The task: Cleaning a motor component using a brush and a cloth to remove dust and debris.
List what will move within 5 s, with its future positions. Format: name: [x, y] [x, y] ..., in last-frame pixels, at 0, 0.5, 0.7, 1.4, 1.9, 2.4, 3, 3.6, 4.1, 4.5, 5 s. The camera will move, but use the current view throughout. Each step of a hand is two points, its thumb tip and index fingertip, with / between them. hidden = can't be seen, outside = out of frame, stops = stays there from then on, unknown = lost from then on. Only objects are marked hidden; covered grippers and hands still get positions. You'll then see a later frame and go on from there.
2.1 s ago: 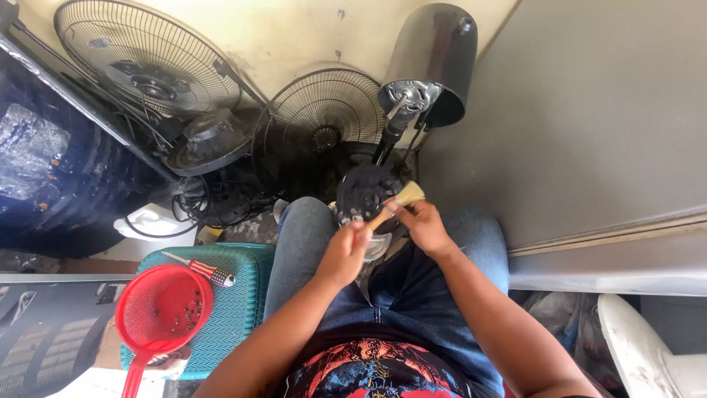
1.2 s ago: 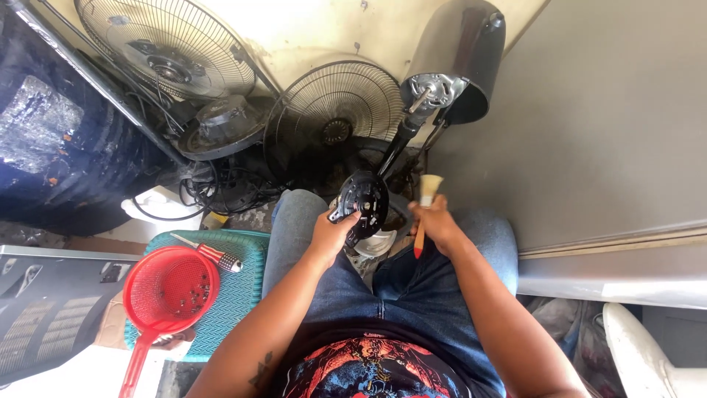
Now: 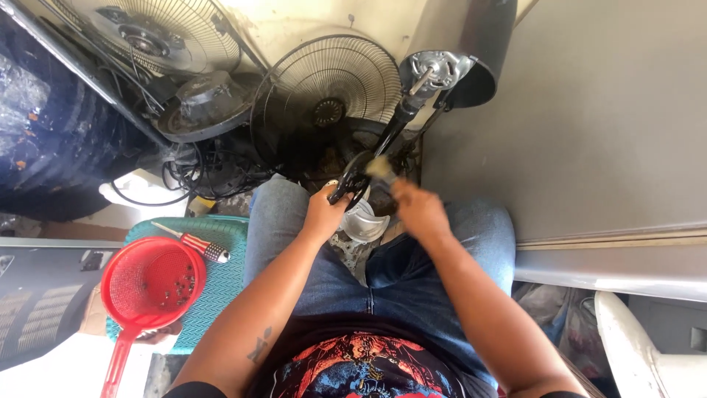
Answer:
black round motor end cover: [355, 180] [353, 177] [353, 177] [348, 167] [345, 161] [345, 161] [346, 166] [351, 174] [362, 185] [360, 184] [356, 182]
paintbrush with red-tipped wooden handle: [395, 185] [387, 173] [393, 180] [385, 199] [385, 197] [372, 195] [365, 189] [378, 176] [396, 163] [403, 162] [398, 180]
left hand: [350, 195]/[348, 200] [354, 190]/[347, 196] [350, 192]/[344, 199] [346, 184]/[343, 189] [344, 180]/[337, 184] [340, 176]/[338, 180] [334, 174]/[336, 190] [323, 172]/[335, 179] [366, 195]/[353, 199] [361, 196]/[350, 195] [353, 192]/[349, 193]
right hand: [393, 201]/[390, 195] [399, 185]/[399, 171] [402, 201]/[392, 183] [393, 214]/[381, 205] [392, 210]/[388, 204] [379, 212]/[373, 203] [375, 201]/[375, 190] [376, 200]/[376, 194] [393, 178]/[401, 177] [407, 177]/[409, 167] [408, 183]/[410, 175]

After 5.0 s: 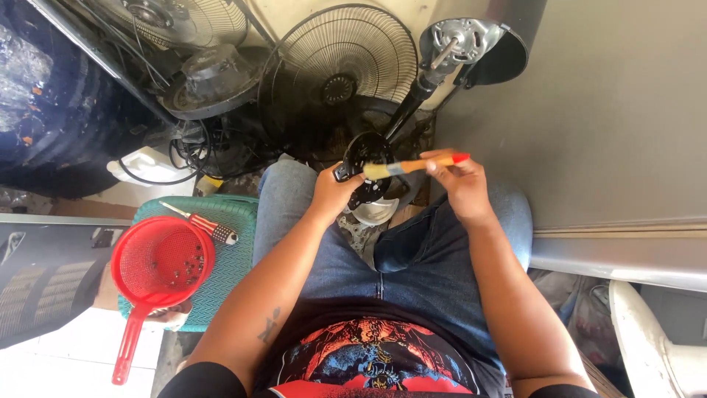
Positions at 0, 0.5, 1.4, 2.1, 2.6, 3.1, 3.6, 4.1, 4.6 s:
black round motor end cover: [368, 167] [372, 175] [376, 178] stops
right hand: [423, 168]/[425, 160] [413, 158]/[418, 156] [418, 156]/[420, 150] [414, 159]/[417, 157] [417, 157]/[421, 159] [416, 160]/[417, 153] [417, 159]/[418, 156] [414, 160]/[416, 157] [420, 158]/[422, 148]

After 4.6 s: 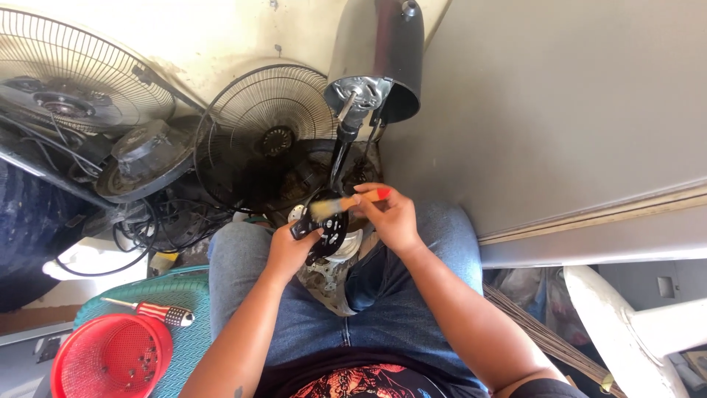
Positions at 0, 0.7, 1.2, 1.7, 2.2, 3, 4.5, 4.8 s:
black round motor end cover: [326, 224] [324, 225] [326, 223] [326, 222] [326, 222] [316, 213] stops
left hand: [323, 232]/[315, 238] [321, 231]/[314, 238] [323, 231]/[314, 237] [324, 230]/[316, 235] [324, 229]/[316, 235] [315, 221]/[312, 222] stops
right hand: [358, 199]/[359, 189] [355, 200]/[355, 193] [357, 202]/[357, 196] [359, 200]/[360, 189] [359, 198]/[360, 189] [364, 198]/[363, 191] [349, 208]/[349, 203] [354, 206]/[353, 201]

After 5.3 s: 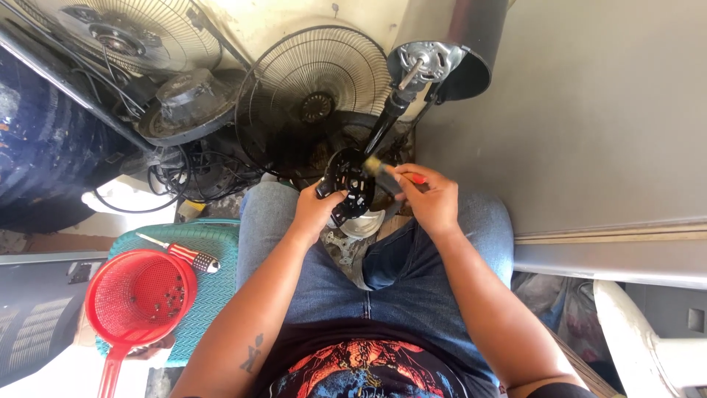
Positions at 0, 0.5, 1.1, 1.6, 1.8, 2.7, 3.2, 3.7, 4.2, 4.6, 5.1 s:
paintbrush with red-tipped wooden handle: [395, 172] [383, 191] [381, 188] [386, 179] [387, 174] [381, 189] [382, 189] [382, 195] [384, 191] [390, 178] [396, 171]

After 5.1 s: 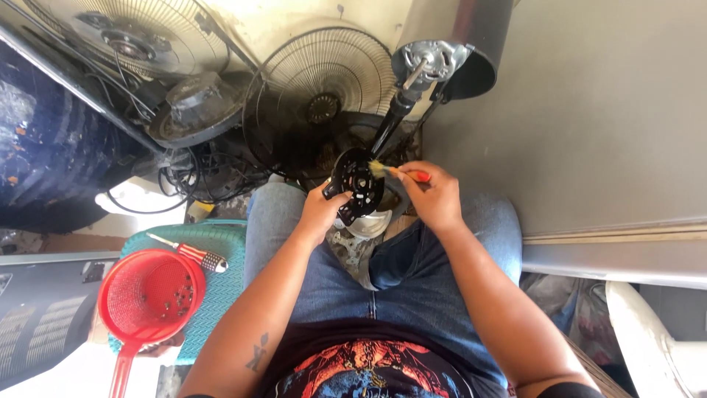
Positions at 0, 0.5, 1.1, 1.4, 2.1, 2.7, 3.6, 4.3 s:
paintbrush with red-tipped wooden handle: [400, 172] [383, 187] [379, 196] [379, 200] [383, 181] [411, 155] [418, 163] [408, 168]
right hand: [397, 180]/[396, 175] [385, 191]/[383, 185] [380, 202]/[381, 195] [392, 195]/[391, 187] [387, 182]/[390, 172] [424, 159]/[425, 153] [433, 163]/[434, 158] [415, 161]/[406, 165]

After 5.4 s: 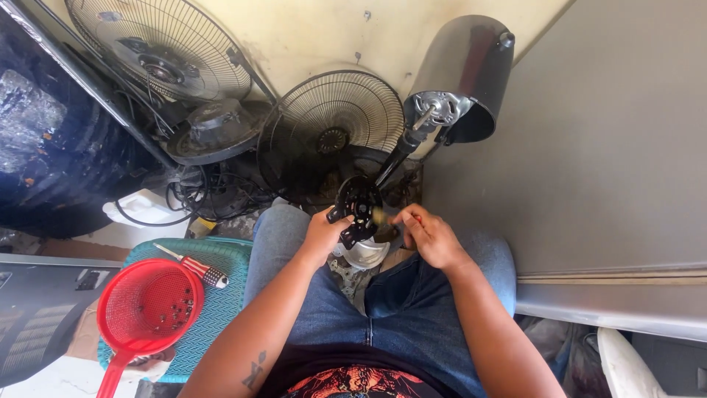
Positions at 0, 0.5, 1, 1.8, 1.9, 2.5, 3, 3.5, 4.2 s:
paintbrush with red-tipped wooden handle: [397, 221] [413, 191] [376, 221] [399, 203] [398, 208] [388, 223] [386, 219] [410, 202] [389, 220]
left hand: [356, 216]/[352, 219] [357, 218]/[353, 219] [357, 222]/[354, 218] [356, 219]/[351, 219] [353, 215]/[350, 217] [348, 206]/[348, 229] [346, 200]/[341, 228] [339, 198]/[338, 225] [345, 197]/[338, 228]
right hand: [407, 215]/[397, 219] [432, 203]/[415, 204] [398, 236]/[387, 229] [407, 207]/[411, 205] [404, 213]/[408, 211] [396, 219]/[402, 223] [396, 215]/[403, 217] [412, 203]/[417, 208] [397, 223]/[401, 222]

